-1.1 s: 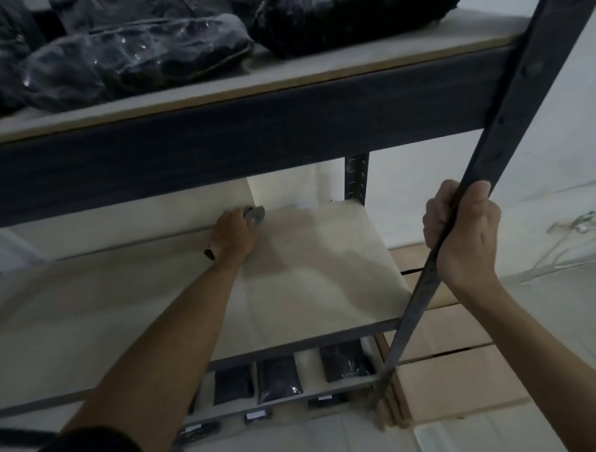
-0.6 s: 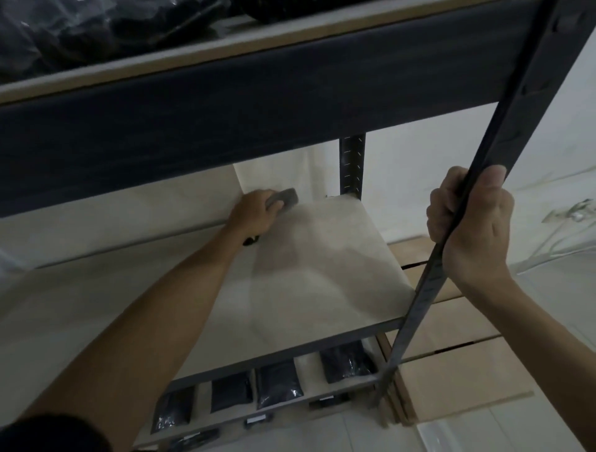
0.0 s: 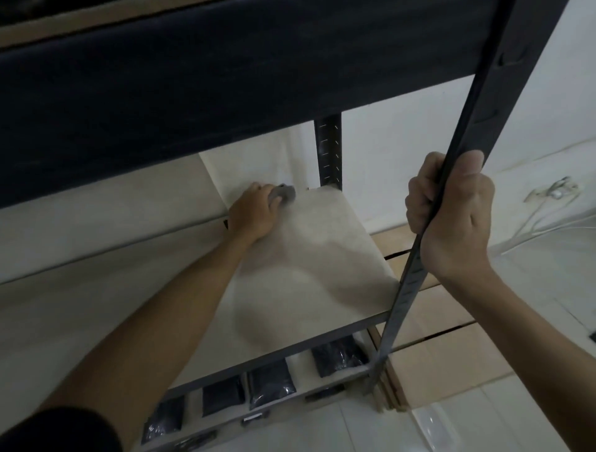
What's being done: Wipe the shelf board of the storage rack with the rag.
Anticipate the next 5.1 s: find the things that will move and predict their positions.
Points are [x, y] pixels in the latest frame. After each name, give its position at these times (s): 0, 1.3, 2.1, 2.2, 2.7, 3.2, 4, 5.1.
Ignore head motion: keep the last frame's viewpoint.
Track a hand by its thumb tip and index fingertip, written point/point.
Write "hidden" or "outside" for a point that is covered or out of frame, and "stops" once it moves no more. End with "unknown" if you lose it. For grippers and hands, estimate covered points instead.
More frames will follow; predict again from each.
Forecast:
folded gray rag: [278, 196] [335, 195] [346, 242] [349, 218] [337, 220] [326, 248] [328, 235] [289, 304]
left hand: [277, 196]/[274, 191] [338, 202]/[342, 192] [354, 245]/[358, 239] [352, 220]/[355, 215] [339, 223]/[335, 223] [328, 251]/[328, 249] [335, 240]/[337, 235] [290, 309]/[303, 294]
right hand: [476, 132]/[436, 202] [467, 126]/[429, 203] [466, 132]/[431, 201] [468, 132]/[434, 199] [467, 138]/[433, 199] [460, 136]/[435, 199] [453, 144]/[409, 208] [464, 139]/[430, 206]

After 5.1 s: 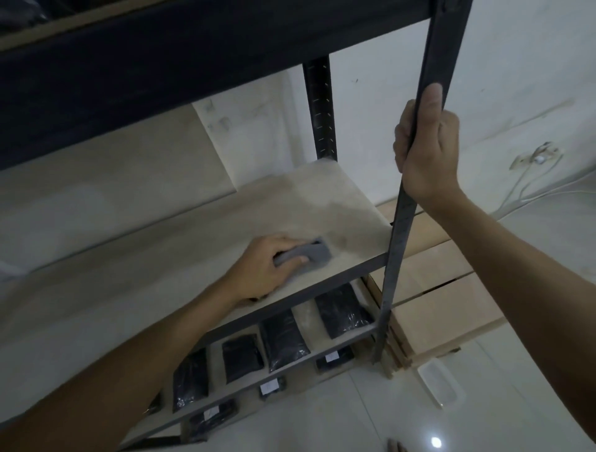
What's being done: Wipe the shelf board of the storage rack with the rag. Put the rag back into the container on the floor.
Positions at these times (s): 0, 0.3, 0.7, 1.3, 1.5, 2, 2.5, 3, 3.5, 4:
folded gray rag: [301, 255] [274, 198] [316, 272] [325, 265] [350, 292] [374, 398] outside outside [483, 414] [435, 382]
left hand: [302, 258]/[312, 247] [274, 202]/[275, 188] [322, 276]/[323, 256] [324, 267]/[324, 246] [350, 289]/[353, 266] [384, 364]/[328, 334] outside [542, 450]/outside [496, 433]/[466, 405] [446, 401]/[437, 394]
right hand: [428, 75]/[412, 146] [425, 83]/[401, 150] [428, 80]/[410, 143] [426, 76]/[416, 140] [430, 80]/[404, 128] outside/[386, 416] outside outside [494, 428]/[496, 417] [449, 390]/[445, 380]

